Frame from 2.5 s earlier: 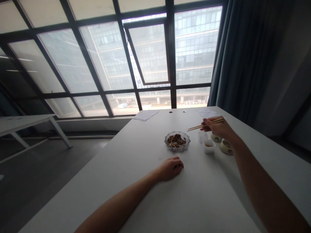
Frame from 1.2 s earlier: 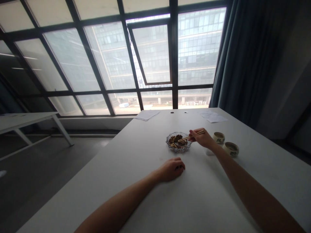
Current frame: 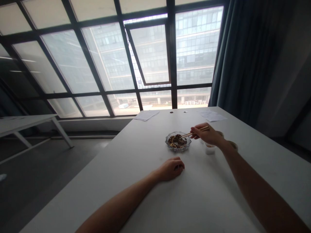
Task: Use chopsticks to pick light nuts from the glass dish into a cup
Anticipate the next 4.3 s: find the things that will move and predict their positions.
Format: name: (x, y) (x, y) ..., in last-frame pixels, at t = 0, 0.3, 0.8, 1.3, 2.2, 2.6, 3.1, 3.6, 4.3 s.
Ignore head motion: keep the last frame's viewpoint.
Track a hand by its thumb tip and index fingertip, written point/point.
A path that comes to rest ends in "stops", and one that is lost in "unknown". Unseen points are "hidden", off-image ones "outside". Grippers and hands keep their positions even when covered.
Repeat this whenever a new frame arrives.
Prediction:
pair of wooden chopsticks: (195, 131) (183, 142) (183, 142) (182, 142) (219, 131) (189, 136) (183, 140) (202, 127) (222, 129)
right hand: (189, 129)/(190, 134) (179, 142)/(181, 147) (179, 141)/(181, 148) (179, 141)/(181, 148) (209, 126)/(214, 131) (183, 132)/(186, 137) (178, 137)/(181, 143) (197, 121)/(198, 127) (213, 123)/(216, 129)

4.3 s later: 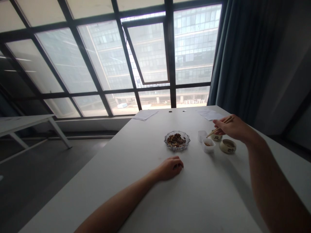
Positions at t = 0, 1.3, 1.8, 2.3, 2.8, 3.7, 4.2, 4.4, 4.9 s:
pair of wooden chopsticks: (220, 127) (183, 140) (191, 131) (217, 128) (184, 138) (183, 139) (202, 123) (215, 121) (221, 123)
right hand: (211, 121)/(214, 127) (178, 139)/(182, 144) (185, 127)/(188, 133) (209, 123)/(214, 127) (179, 134)/(182, 139) (178, 134)/(180, 138) (197, 116)/(198, 122) (211, 114)/(212, 120) (216, 117)/(217, 122)

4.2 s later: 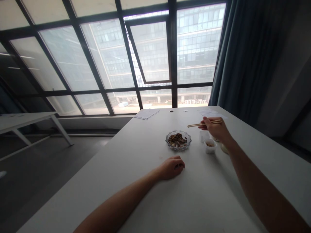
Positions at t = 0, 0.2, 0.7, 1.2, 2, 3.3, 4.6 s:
pair of wooden chopsticks: (205, 124) (219, 122) (224, 123) (221, 120) (184, 141) (222, 121) (217, 127)
right hand: (200, 116)/(201, 122) (214, 114)/(215, 120) (219, 117)/(220, 122) (217, 113)/(217, 119) (180, 139)/(183, 143) (217, 114)/(217, 120) (209, 120)/(211, 127)

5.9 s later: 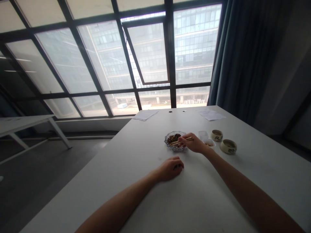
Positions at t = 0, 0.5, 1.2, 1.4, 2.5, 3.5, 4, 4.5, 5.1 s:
pair of wooden chopsticks: (182, 141) (183, 140) (184, 140) (184, 140) (193, 129) (207, 126) (187, 137) (186, 138) (198, 127)
right hand: (177, 139)/(181, 145) (178, 138)/(181, 144) (178, 137)/(182, 143) (178, 138)/(181, 144) (189, 125)/(190, 130) (201, 121)/(202, 126) (182, 133)/(185, 138) (180, 135)/(183, 139) (193, 122)/(195, 127)

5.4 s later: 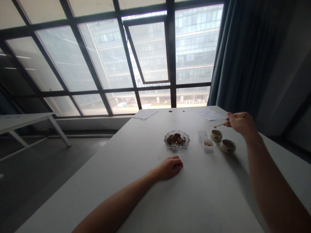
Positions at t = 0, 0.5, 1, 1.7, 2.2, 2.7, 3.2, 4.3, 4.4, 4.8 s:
pair of wooden chopsticks: (230, 121) (224, 118) (187, 137) (186, 137) (185, 137) (186, 137) (184, 137) (228, 123) (227, 120) (192, 131)
right hand: (225, 114)/(225, 119) (220, 112)/(220, 117) (181, 132)/(185, 138) (180, 133)/(184, 138) (180, 134)/(184, 138) (180, 132)/(184, 138) (179, 133)/(183, 138) (222, 112)/(222, 119) (221, 111)/(222, 119) (187, 128)/(188, 132)

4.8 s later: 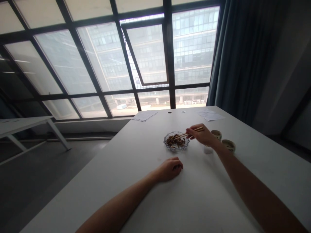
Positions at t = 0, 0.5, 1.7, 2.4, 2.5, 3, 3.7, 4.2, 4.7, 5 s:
pair of wooden chopsticks: (190, 133) (188, 135) (230, 119) (204, 125) (197, 130) (186, 138) (187, 138) (188, 138) (190, 136) (198, 128)
right hand: (185, 130)/(186, 134) (182, 133)/(185, 137) (225, 111)/(225, 117) (200, 120)/(201, 124) (192, 127)/(194, 131) (180, 136)/(184, 141) (181, 133)/(185, 139) (182, 134)/(186, 139) (184, 131)/(187, 137) (193, 122)/(195, 127)

